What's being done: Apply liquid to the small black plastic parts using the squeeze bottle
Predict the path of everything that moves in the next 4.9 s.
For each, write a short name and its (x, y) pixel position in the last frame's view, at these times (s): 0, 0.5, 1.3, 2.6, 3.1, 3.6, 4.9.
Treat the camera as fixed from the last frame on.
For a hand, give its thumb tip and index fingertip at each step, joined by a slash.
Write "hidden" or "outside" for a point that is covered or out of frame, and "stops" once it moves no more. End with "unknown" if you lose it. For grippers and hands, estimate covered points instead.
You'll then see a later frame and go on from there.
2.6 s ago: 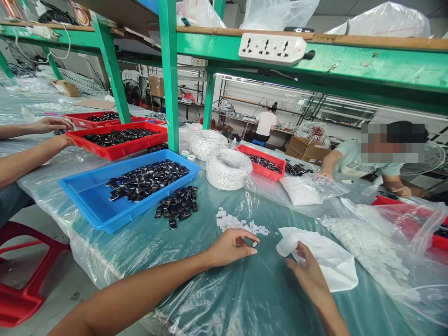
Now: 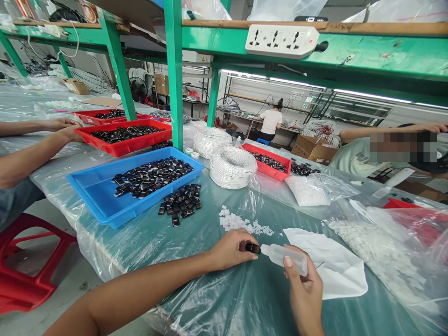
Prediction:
translucent squeeze bottle: (286, 259) (287, 262) (288, 260) (287, 261) (286, 265) (290, 262) (284, 243)
right hand: (285, 256)/(287, 248) (285, 260)/(287, 253) (289, 256)/(286, 249) (285, 261)/(287, 252) (283, 262)/(285, 255) (291, 259)/(291, 252) (279, 251)/(290, 240)

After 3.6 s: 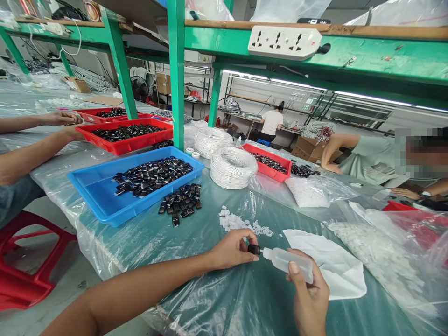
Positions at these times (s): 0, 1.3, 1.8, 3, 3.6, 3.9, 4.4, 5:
translucent squeeze bottle: (290, 263) (284, 244) stops
small black plastic part: (253, 249) (255, 253) (261, 298) (258, 292) (263, 268) (259, 256) (259, 255) (254, 248)
left hand: (261, 262)/(257, 248) (265, 266)/(262, 260) (268, 318)/(275, 308) (268, 320)/(275, 306) (271, 284)/(272, 274) (269, 269)/(267, 265) (266, 264)/(262, 270) (264, 257)/(266, 264)
right hand: (291, 260)/(291, 253) (279, 252)/(289, 241) (257, 256)/(252, 244) (253, 254)/(246, 250) (268, 254)/(268, 251) (273, 256)/(270, 245) (268, 259)/(266, 247) (262, 261)/(263, 242)

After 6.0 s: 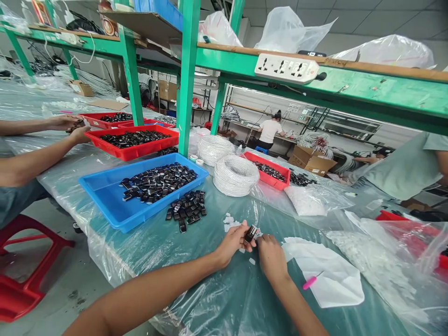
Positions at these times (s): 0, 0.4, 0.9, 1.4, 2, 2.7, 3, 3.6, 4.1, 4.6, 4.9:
small black plastic part: (250, 233) (250, 233) (253, 242) (262, 255) (262, 256) (248, 235) (205, 191) hidden hidden hidden hidden
small black plastic part: hidden hidden hidden hidden hidden hidden hidden hidden (218, 200) (253, 224) (248, 231)
left hand: (247, 220)/(260, 234) (248, 220)/(260, 235) (257, 231)/(261, 250) (265, 245)/(258, 262) (264, 247)/(254, 261) (261, 232)/(256, 247) (218, 189)/(215, 196) (200, 211)/(207, 208) (226, 204)/(225, 206) (253, 218)/(261, 223) (255, 226)/(255, 230)
right hand: (265, 244)/(258, 245) (267, 244)/(260, 245) (271, 250)/(265, 242) (270, 258)/(264, 254) (269, 256)/(263, 250) (272, 256)/(266, 250) (269, 257)/(262, 258) (267, 262)/(263, 263) (253, 271)/(248, 253) (272, 261)/(265, 249) (273, 262)/(266, 253)

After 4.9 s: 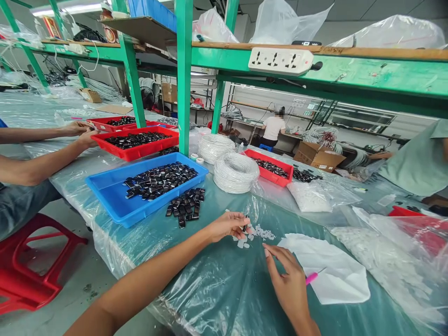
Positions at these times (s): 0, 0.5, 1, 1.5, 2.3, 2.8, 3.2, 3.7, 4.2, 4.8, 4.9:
pink-handled needle tool: (312, 277) (312, 277) (312, 277) (312, 277) (312, 277) (312, 277) (312, 277) (302, 270) (300, 266) (330, 256) (325, 260)
small black plastic part: (244, 226) (204, 191) hidden hidden hidden hidden hidden hidden hidden hidden hidden
small black plastic part: hidden hidden hidden (224, 202) (231, 216) (235, 224) (243, 228) (246, 234) (251, 234) (251, 237) (251, 241)
left hand: (251, 221)/(252, 225) (209, 194)/(207, 190) (207, 203)/(210, 199) (230, 202)/(233, 198) (235, 204)/(240, 212) (242, 213)/(244, 226) (245, 220)/(249, 227) (254, 245)/(255, 238) (251, 229)/(258, 234) (255, 246)/(259, 239) (257, 250)/(259, 242)
right hand: (270, 256)/(263, 247) (265, 259)/(258, 249) (263, 261)/(257, 250) (284, 258)/(279, 247) (299, 252)/(297, 242) (305, 248)/(303, 242) (327, 279)/(318, 268) (317, 273)/(311, 273) (311, 274)/(301, 270) (316, 249)/(323, 253) (309, 253)/(308, 255)

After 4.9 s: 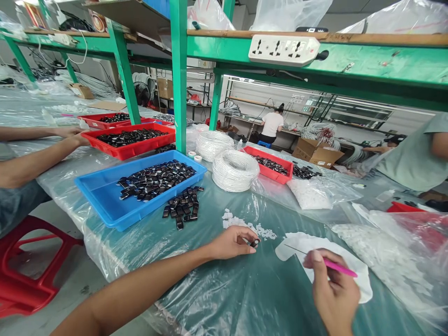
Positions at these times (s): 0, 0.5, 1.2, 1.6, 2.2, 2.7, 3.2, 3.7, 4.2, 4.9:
pink-handled needle tool: (334, 266) (300, 270) (282, 275) (280, 274) (307, 278) (296, 273) (289, 272) (336, 265) (372, 262) (299, 254)
small black plastic part: (253, 243) (252, 246) (252, 246) (250, 245) (252, 245) (253, 250) (254, 254) (256, 249) (259, 247) (255, 248)
small white plastic insert: hidden hidden hidden (261, 243) (275, 268) stops
left hand: (259, 253)/(260, 243) (258, 257)/(261, 248) (256, 256)/(260, 248) (255, 255)/(258, 245) (256, 256)/(261, 249) (256, 259)/(264, 254) (257, 263)/(265, 259) (262, 256)/(268, 254) (263, 256)/(269, 247) (261, 260)/(269, 244)
right hand: (314, 255)/(312, 257) (283, 264)/(276, 263) (270, 270)/(262, 265) (269, 266)/(265, 261) (286, 272)/(280, 267) (276, 269)/(270, 266) (271, 269)/(266, 270) (280, 259)/(272, 260) (294, 247)/(281, 250) (289, 251)/(281, 249)

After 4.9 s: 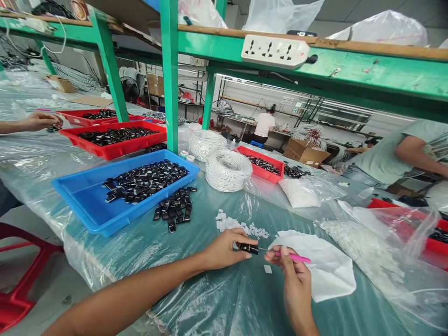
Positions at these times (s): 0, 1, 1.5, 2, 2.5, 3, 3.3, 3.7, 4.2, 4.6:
pink-handled needle tool: (293, 258) (307, 257) (304, 258) (303, 266) (298, 281) (293, 279) (300, 263) stops
small black plastic part: (249, 248) (248, 236) (249, 239) (248, 247) (249, 253) (253, 254) (252, 252) stops
left hand: (255, 260)/(261, 244) (251, 245)/(251, 227) (252, 247)/(257, 240) (250, 254)/(258, 244) (255, 263)/(257, 252) (255, 262)/(262, 252) (255, 260)/(261, 246) (252, 258)/(259, 236) stops
right hand: (281, 250)/(274, 248) (303, 251)/(300, 237) (296, 253)/(278, 251) (290, 257)/(278, 260) (277, 270)/(270, 264) (275, 269)/(269, 266) (287, 254)/(279, 254) stops

